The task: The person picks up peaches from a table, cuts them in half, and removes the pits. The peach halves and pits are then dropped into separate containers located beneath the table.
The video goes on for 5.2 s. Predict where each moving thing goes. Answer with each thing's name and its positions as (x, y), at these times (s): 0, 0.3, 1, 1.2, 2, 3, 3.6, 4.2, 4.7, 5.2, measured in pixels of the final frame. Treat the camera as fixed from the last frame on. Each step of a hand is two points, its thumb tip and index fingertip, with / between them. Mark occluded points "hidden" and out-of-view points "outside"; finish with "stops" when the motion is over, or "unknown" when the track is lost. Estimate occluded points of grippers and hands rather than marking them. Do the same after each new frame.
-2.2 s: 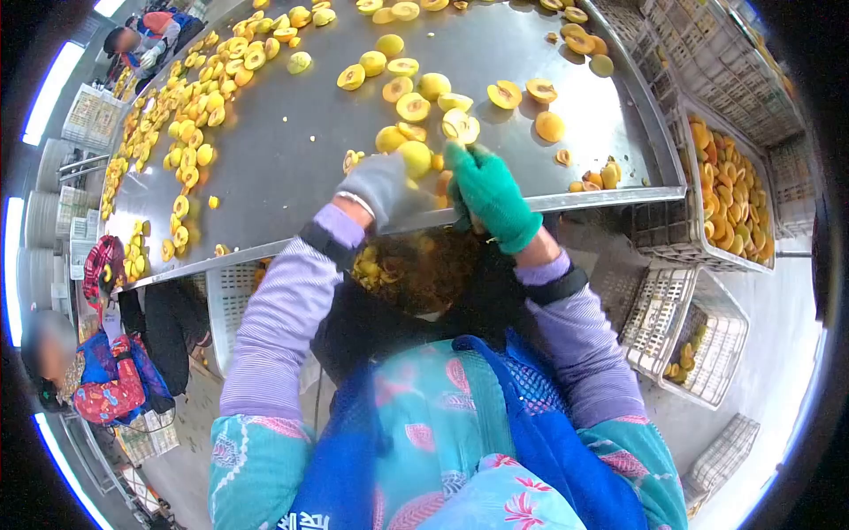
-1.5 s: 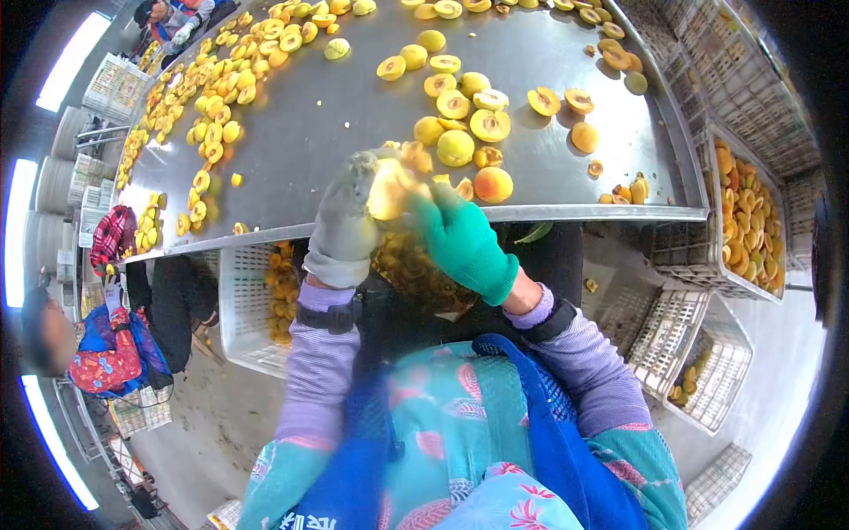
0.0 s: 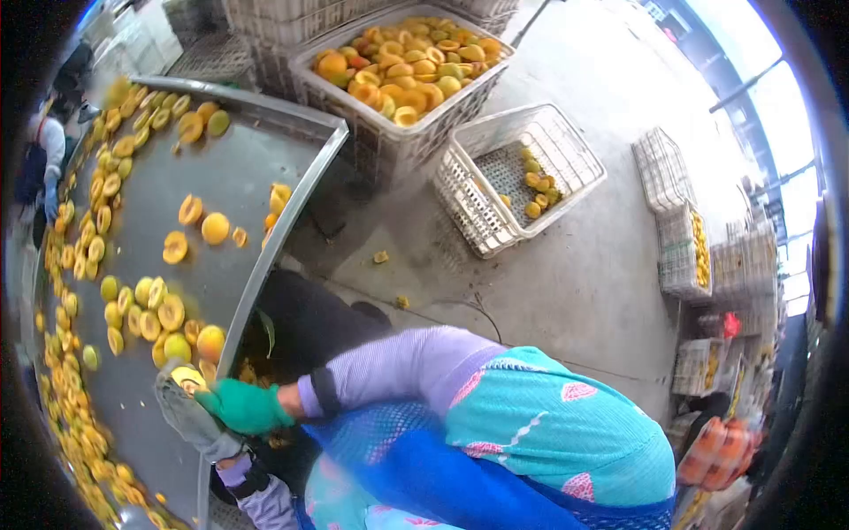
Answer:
wooden-handled pitting knife: hidden hidden hidden (188, 392) hidden (247, 440) (173, 419) (216, 430) (253, 436) (175, 391)
yellow peach half: (188, 380) (190, 360) (169, 375) (166, 378) (149, 392) hidden hidden hidden hidden hidden
yellow peach half: (158, 355) (158, 355) (158, 355) (158, 355) (158, 355) (158, 355) (162, 416) (181, 419) hidden hidden
greenish-yellow peach half: (176, 348) (176, 348) (176, 348) (176, 348) (176, 348) (176, 348) (176, 348) (176, 348) (176, 348) (156, 385)
left hand: (178, 375)/(177, 359) (177, 350)/(180, 337) (169, 375)/(160, 360) (171, 383)/(162, 368) (139, 394)/(150, 387) (154, 466)/(148, 467) (144, 423)/(143, 410) (140, 420)/(157, 412) (154, 460)/(150, 458) (125, 390)/(138, 367)
right hand: (198, 397)/(198, 398) (201, 380)/(196, 380) (189, 401)/(188, 393) (186, 400)/(193, 391) (171, 417)/(188, 432) (218, 433)/(245, 447) (186, 425)/(177, 423) (193, 463)/(195, 458) (219, 425)/(241, 445) (183, 391)/(173, 387)

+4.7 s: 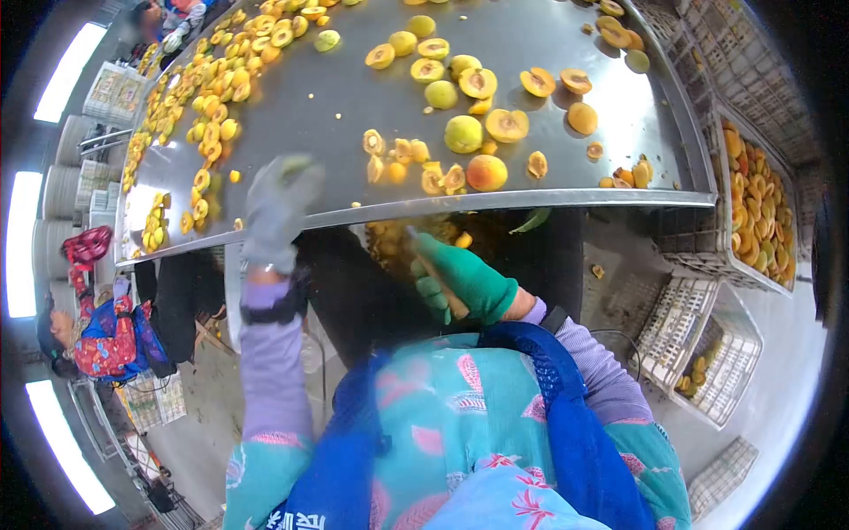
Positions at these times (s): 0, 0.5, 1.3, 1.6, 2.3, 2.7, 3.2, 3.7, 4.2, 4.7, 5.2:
wooden-handled pitting knife: (438, 276) (445, 171) hidden hidden hidden hidden (389, 303) (461, 249) (423, 178) (407, 207) (389, 239)
greenish-yellow peach half: (463, 134) (418, 135) (423, 156) (422, 164) (419, 146) (444, 185) (296, 217) hidden hidden hidden hidden
yellow peach half: (478, 82) (478, 82) (478, 82) (478, 82) (478, 82) (478, 82) (478, 82) (447, 109) (400, 153) (403, 174) (415, 181)
green peach half: (440, 94) (440, 94) (440, 94) (440, 94) (440, 94) (440, 94) (440, 94) (473, 79) (488, 88) stops
left hand: (314, 172)/(308, 164) (399, 106)/(425, 108) (400, 118)/(433, 129) (420, 134)/(434, 140) (407, 120)/(419, 126) (444, 148)/(442, 155) (273, 192)/(294, 186) (458, 100)/(453, 81) (372, 122)/(415, 130) (371, 128)/(417, 155) (403, 129)/(433, 160)
right hand: (423, 232)/(417, 266) (456, 182)/(448, 166) (417, 210)/(414, 184) (402, 225)/(402, 219) (411, 181)/(386, 199) (423, 185)/(399, 225) (375, 240)/(377, 303) (456, 208)/(445, 239) (415, 189)/(405, 168) (401, 216)/(395, 196) (407, 227)/(403, 203)

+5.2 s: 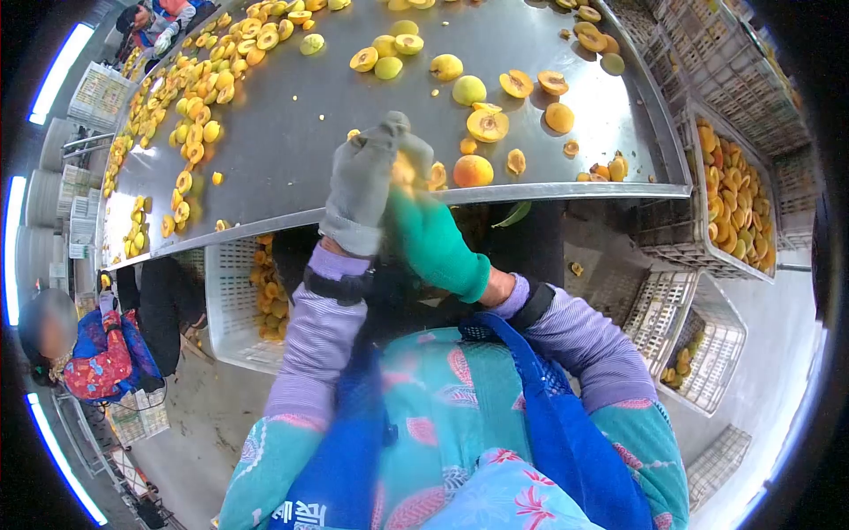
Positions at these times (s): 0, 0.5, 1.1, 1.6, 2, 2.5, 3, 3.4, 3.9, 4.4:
wooden-handled pitting knife: (378, 226) (360, 260) (479, 256) (426, 194) (413, 196) (404, 225) (394, 259) (454, 267) (429, 173) hidden
yellow peach half: (403, 170) (298, 221) hidden hidden hidden hidden hidden hidden hidden hidden
red-blushed peach half: (472, 171) (472, 171) (465, 152) (399, 183) (396, 182) (416, 179) (292, 226) hidden hidden hidden
large peach half: (487, 125) (487, 125) (487, 125) (487, 125) (487, 125) (487, 125) (487, 125) (497, 127) (403, 157) (420, 170)
left hand: (392, 121)/(419, 152) (273, 180)/(295, 185) (472, 162)/(467, 147) (412, 177)/(412, 150) (391, 160)/(397, 148) (423, 155)/(435, 166) (299, 202)/(311, 202) (492, 116)/(500, 104) (406, 127)/(420, 123) (412, 130)/(427, 140)
right hand: (394, 216)/(390, 192) (354, 221)/(362, 262) (469, 217)/(461, 245) (429, 199)/(422, 209) (410, 209)/(401, 203) (403, 200)/(393, 216) (383, 217)/(380, 262) (440, 218)/(434, 257) (429, 198)/(422, 177) (402, 217)/(406, 195)

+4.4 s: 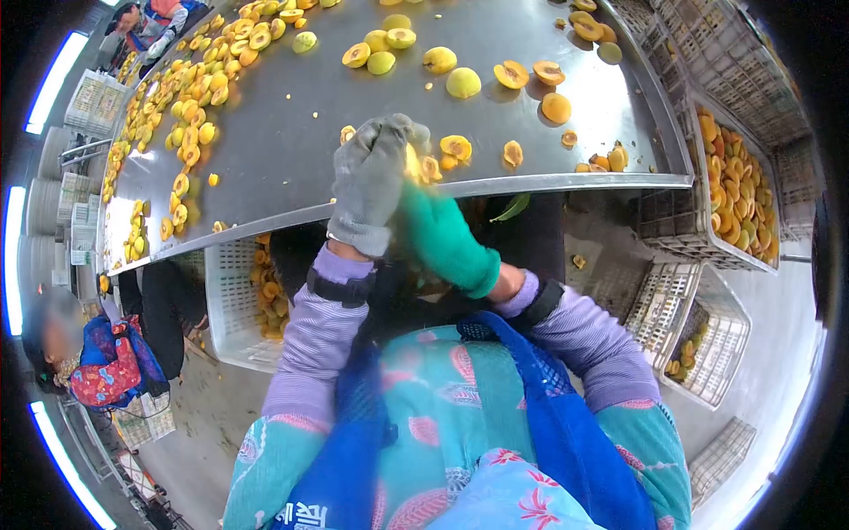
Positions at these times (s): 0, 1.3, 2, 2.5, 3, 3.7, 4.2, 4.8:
wooden-handled pitting knife: hidden (557, 129) (562, 31) hidden hidden (381, 184) (384, 188) (387, 193)
orange peach half with pit: (511, 74) (499, 79) (447, 80) (447, 80) hidden hidden hidden hidden
orange peach half with pit: (548, 73) (530, 69) (461, 61) (461, 61) hidden hidden hidden hidden
orange peach half: (556, 109) (530, 104) (468, 102) (468, 102) hidden hidden hidden hidden
bunch of peach halves: hidden outside outside (421, 21) (407, 106) (425, 106) stops
yellow peach half: hidden hidden hidden hidden hidden (334, 179) (352, 197) (365, 193)
left hand: (401, 123)/(417, 134) (278, 101)/(271, 105) outside (408, 11)/(397, 9) (387, 54)/(381, 34) (326, 160)/(346, 148) (363, 191)/(352, 164) (352, 171)/(358, 156)
right hand: (394, 213)/(398, 190) (546, 89)/(547, 96) outside (433, 1)/(440, 2) (427, 49)/(433, 46) (382, 191)/(390, 207) (387, 202)/(388, 223) (383, 217)/(397, 211)

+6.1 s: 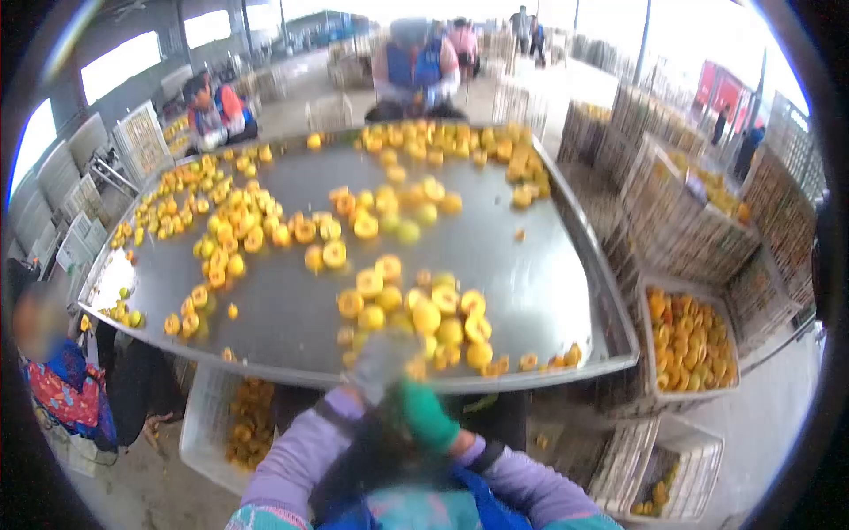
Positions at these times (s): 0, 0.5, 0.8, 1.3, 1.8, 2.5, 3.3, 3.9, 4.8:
wooden-handled pitting knife: hidden hidden (363, 419) (406, 430) (389, 373) hidden hidden hidden (385, 430)
yellow peach half: (414, 363) (404, 352) (346, 372) hidden hidden hidden hidden hidden hidden
yellow peach half: hidden hidden hidden (383, 341) (373, 359) (395, 364) (403, 365) (407, 363) (367, 375)
left hand: (414, 350)/(410, 347) (404, 332)/(418, 342) (325, 354)/(335, 346) (380, 338)/(383, 319) (356, 331)/(377, 338) (385, 340)/(395, 348) (402, 358)/(411, 357) (413, 351)/(414, 356) (360, 348)/(374, 364)
right hand: (395, 386)/(388, 399) (398, 361)/(384, 386) (352, 390)/(350, 415) (391, 403)/(391, 420) (383, 390)/(392, 376) (384, 397)/(382, 387) (391, 387)/(389, 385) (398, 377)/(387, 387) (372, 389)/(370, 417)

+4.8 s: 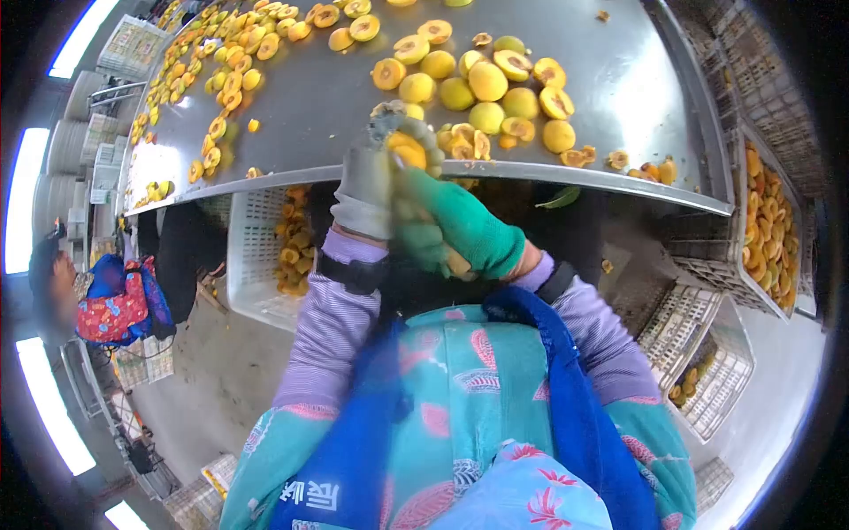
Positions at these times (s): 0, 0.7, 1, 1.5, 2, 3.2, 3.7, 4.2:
wooden-handled pitting knife: (431, 232) (483, 221) (450, 129) hidden hidden (402, 230) (474, 225) (470, 189)
yellow peach half: (417, 89) (428, 82) (423, 108) (441, 116) (452, 124) (357, 168) hidden hidden
greenish-yellow peach half: hidden hidden hidden hidden hidden (408, 119) (413, 109) (418, 139)
left hand: (394, 113)/(415, 134) (435, 94)/(424, 67) (401, 75)/(437, 87) (426, 85)/(441, 97) (448, 96)/(458, 104) (328, 133)/(365, 135) (427, 111)/(411, 89) (414, 110)/(433, 110)
right hand: (411, 169)/(409, 213) (474, 173)/(464, 202) (453, 155)/(451, 142) (432, 173)/(427, 147) (439, 172)/(435, 145) (387, 185)/(396, 236) (466, 169)/(459, 197) (462, 152)/(451, 145)

